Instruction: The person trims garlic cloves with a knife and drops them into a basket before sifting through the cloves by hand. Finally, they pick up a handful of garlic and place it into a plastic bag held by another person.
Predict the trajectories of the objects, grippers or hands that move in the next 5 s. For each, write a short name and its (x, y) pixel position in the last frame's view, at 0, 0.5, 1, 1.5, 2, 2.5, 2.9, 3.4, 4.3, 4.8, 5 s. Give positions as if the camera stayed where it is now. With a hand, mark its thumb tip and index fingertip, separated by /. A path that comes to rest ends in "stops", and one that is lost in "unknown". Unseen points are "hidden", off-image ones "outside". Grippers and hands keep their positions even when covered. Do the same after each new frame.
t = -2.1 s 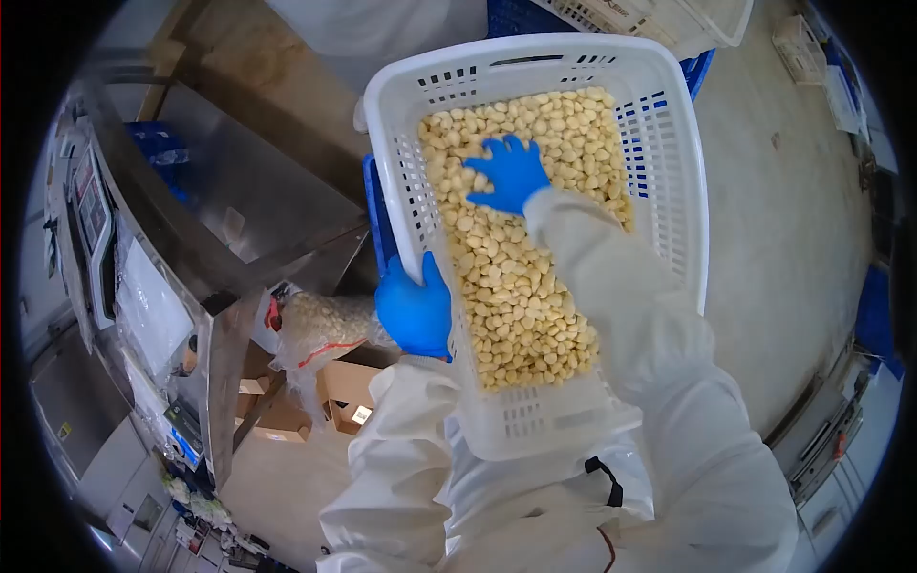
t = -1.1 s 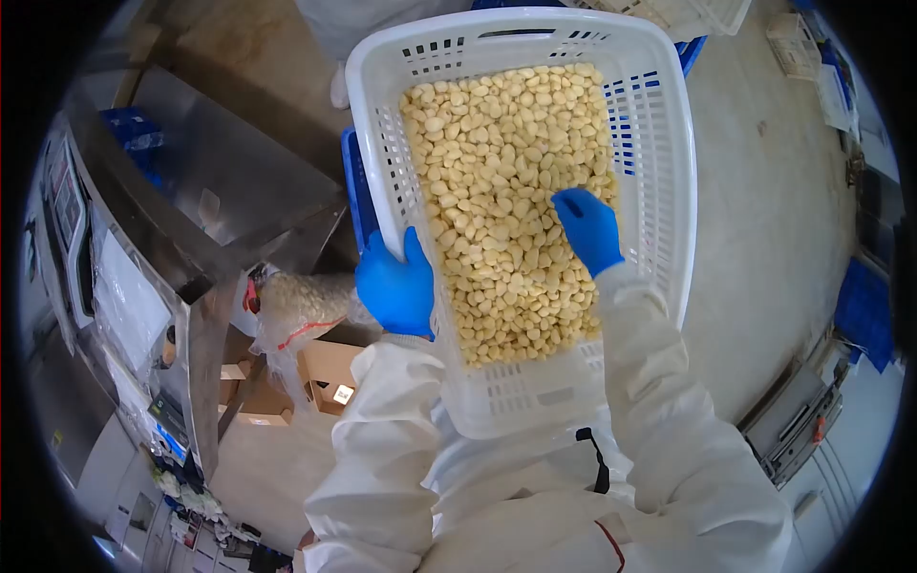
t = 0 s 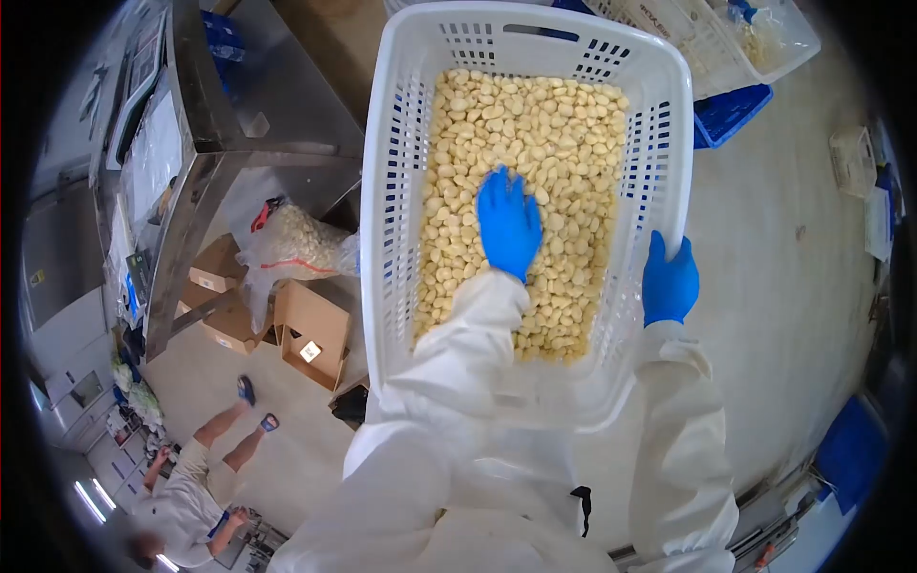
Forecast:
left hand: (533, 199)/(520, 176) (586, 235)/(574, 190) (479, 194)/(466, 171) (539, 270)/(532, 236) (520, 171)/(504, 142) (583, 272)/(582, 232) (491, 234)/(494, 214) (467, 194)/(468, 166) (517, 145)/(500, 117) (525, 166)/(529, 140) (486, 91)/(470, 74)

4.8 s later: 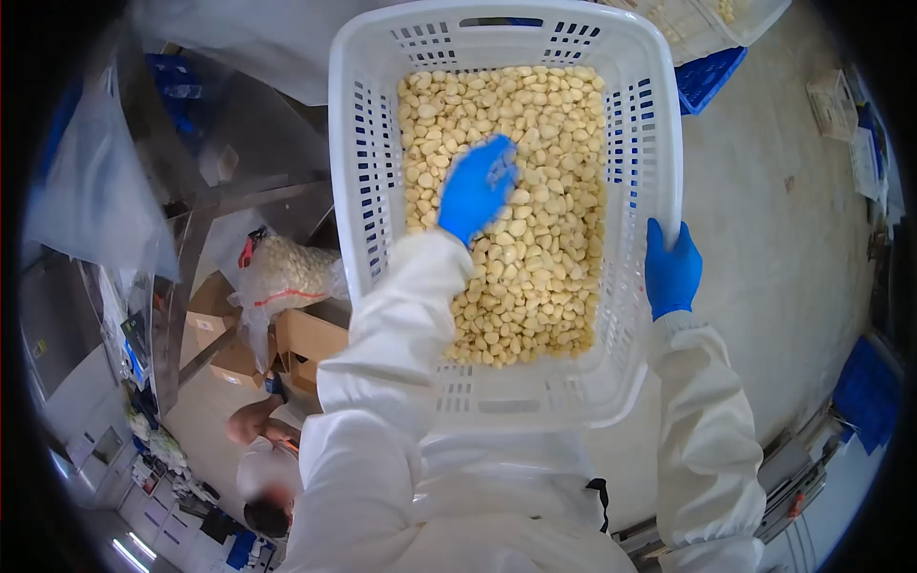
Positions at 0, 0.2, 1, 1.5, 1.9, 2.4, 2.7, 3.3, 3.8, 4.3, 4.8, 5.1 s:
handful of peeled garlic cloves: hidden hidden hidden hidden hidden hidden hidden hidden hidden hidden (538, 229) (517, 268)
left hand: (505, 168)/(504, 140) (452, 91)/(432, 76) (545, 251)/(539, 206) (454, 178)/(438, 158) (536, 231)/(530, 206) (442, 249)/(427, 230) (504, 228)/(490, 202) (505, 358)/(503, 342) (500, 237)/(485, 209) (488, 267)/(480, 236) (540, 255)/(538, 230) (506, 252)/(525, 234)
right hand: (653, 222)/(665, 225) (655, 223)/(665, 226) (652, 223)/(665, 226) (652, 222)/(663, 225) (652, 222)/(664, 225) (652, 221)/(662, 224) (652, 221)/(663, 225) (666, 238)/(694, 219) (560, 194)/(566, 171) (577, 270)/(596, 247) (546, 253)/(555, 231) (556, 273)/(545, 244)

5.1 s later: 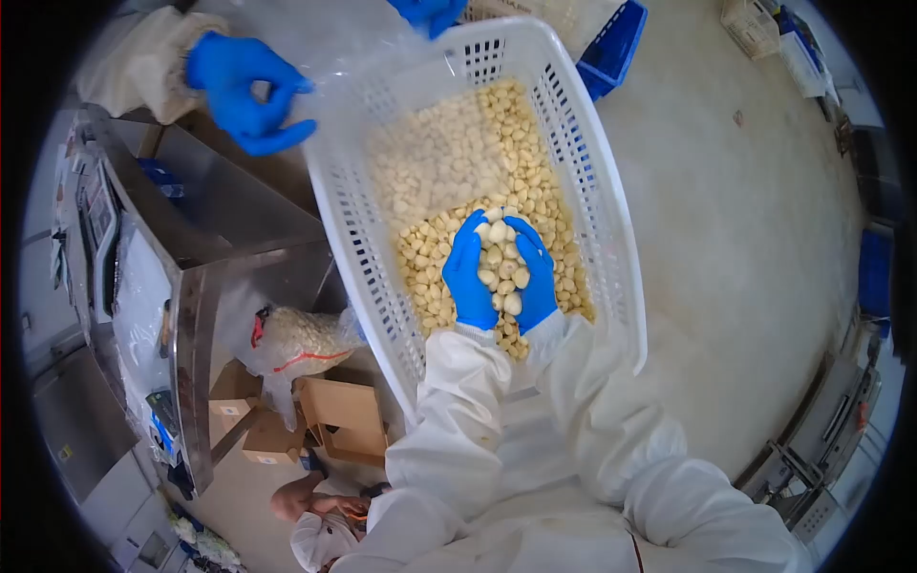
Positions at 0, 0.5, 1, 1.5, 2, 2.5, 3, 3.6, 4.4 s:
handful of peeled garlic cloves: (500, 264) (482, 229) (442, 163) (438, 164) (411, 135) stops
left hand: (474, 232)/(487, 216) (407, 210)/(437, 182) (350, 155)/(370, 137) (358, 152)/(375, 149) (307, 201)/(346, 174) (440, 186)/(441, 178) (463, 219)/(465, 204) (437, 249)/(433, 233) (464, 277)/(460, 269)
right hand: (521, 236)/(506, 219) (501, 201)/(467, 177) (441, 106)/(418, 98) (444, 94)/(425, 104) (434, 109)/(418, 117) (527, 163)/(523, 152) (532, 228)/(524, 209) (514, 260)/(505, 243) (501, 281)/(496, 258)

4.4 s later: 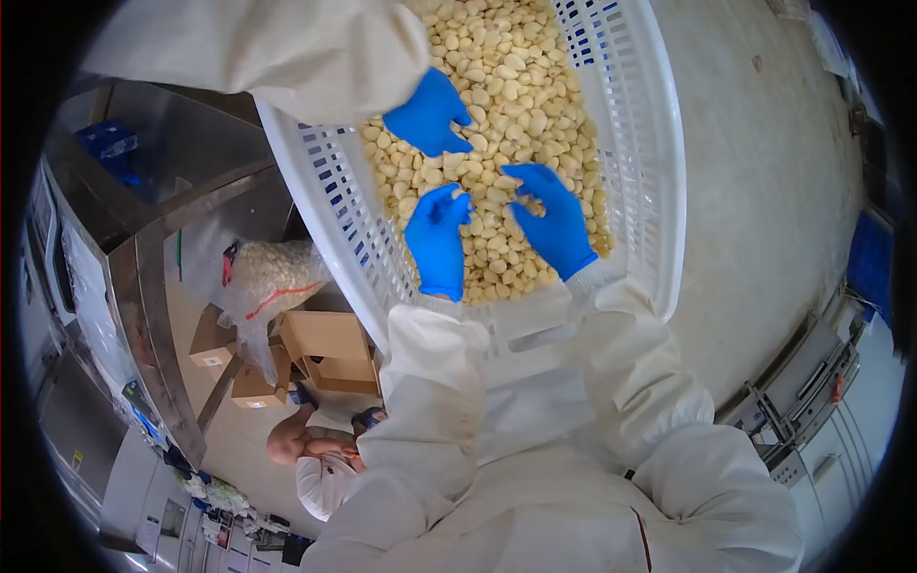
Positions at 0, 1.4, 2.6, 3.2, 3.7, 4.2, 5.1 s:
peeled garlic clove: (461, 196) (494, 212) hidden hidden hidden hidden hidden
left hand: (464, 200)/(458, 189) (486, 218)/(484, 200) (458, 286)/(460, 272) (468, 239)/(465, 223) (79, 338)/(77, 339) (91, 302)/(85, 299) (472, 198)/(464, 178)
right hand: (513, 206)/(508, 176) (505, 224)/(504, 190) (504, 123)/(497, 113) (472, 229)/(469, 205) (507, 114)/(502, 92) (444, 141)/(440, 130) (704, 221)/(693, 197)

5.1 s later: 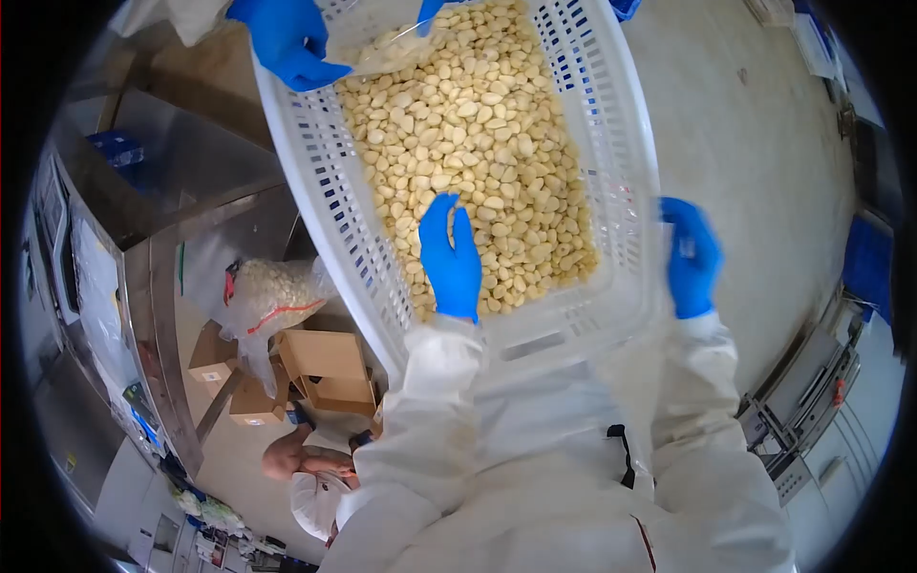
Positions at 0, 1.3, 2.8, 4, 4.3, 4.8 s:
handful of peeled garlic cloves: hidden (469, 166) (385, 24) hidden hidden hidden
left hand: (462, 215)/(455, 197) (415, 154)/(423, 121) (348, 231)/(308, 217) (341, 229)/(318, 227) stops
right hand: (678, 226)/(666, 204) (492, 132)/(462, 123) (490, 131)/(493, 108) (423, 264)/(410, 242) (513, 211)/(504, 198) (532, 154)/(527, 124)

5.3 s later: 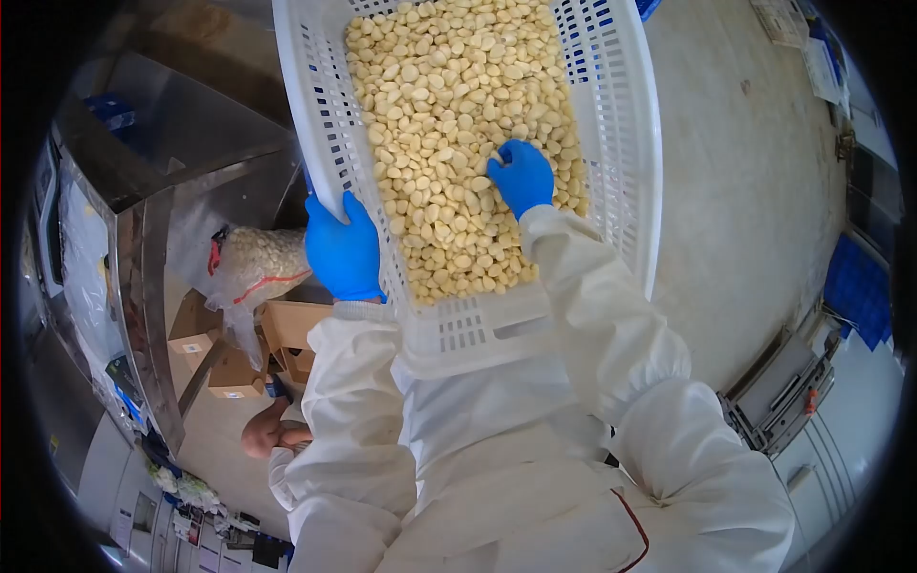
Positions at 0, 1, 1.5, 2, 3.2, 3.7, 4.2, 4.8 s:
left hand: (350, 194)/(324, 194) (453, 264)/(455, 244) (444, 302)/(445, 279) (459, 280)/(462, 259) (367, 219)/(382, 189) stops
right hand: (491, 161)/(505, 158) (529, 129)/(521, 119) (672, 203)/(666, 187) (514, 50)/(516, 25) (448, 184)/(443, 155) (485, 98)/(497, 69) (500, 212)/(485, 189) (420, 215)/(411, 189)

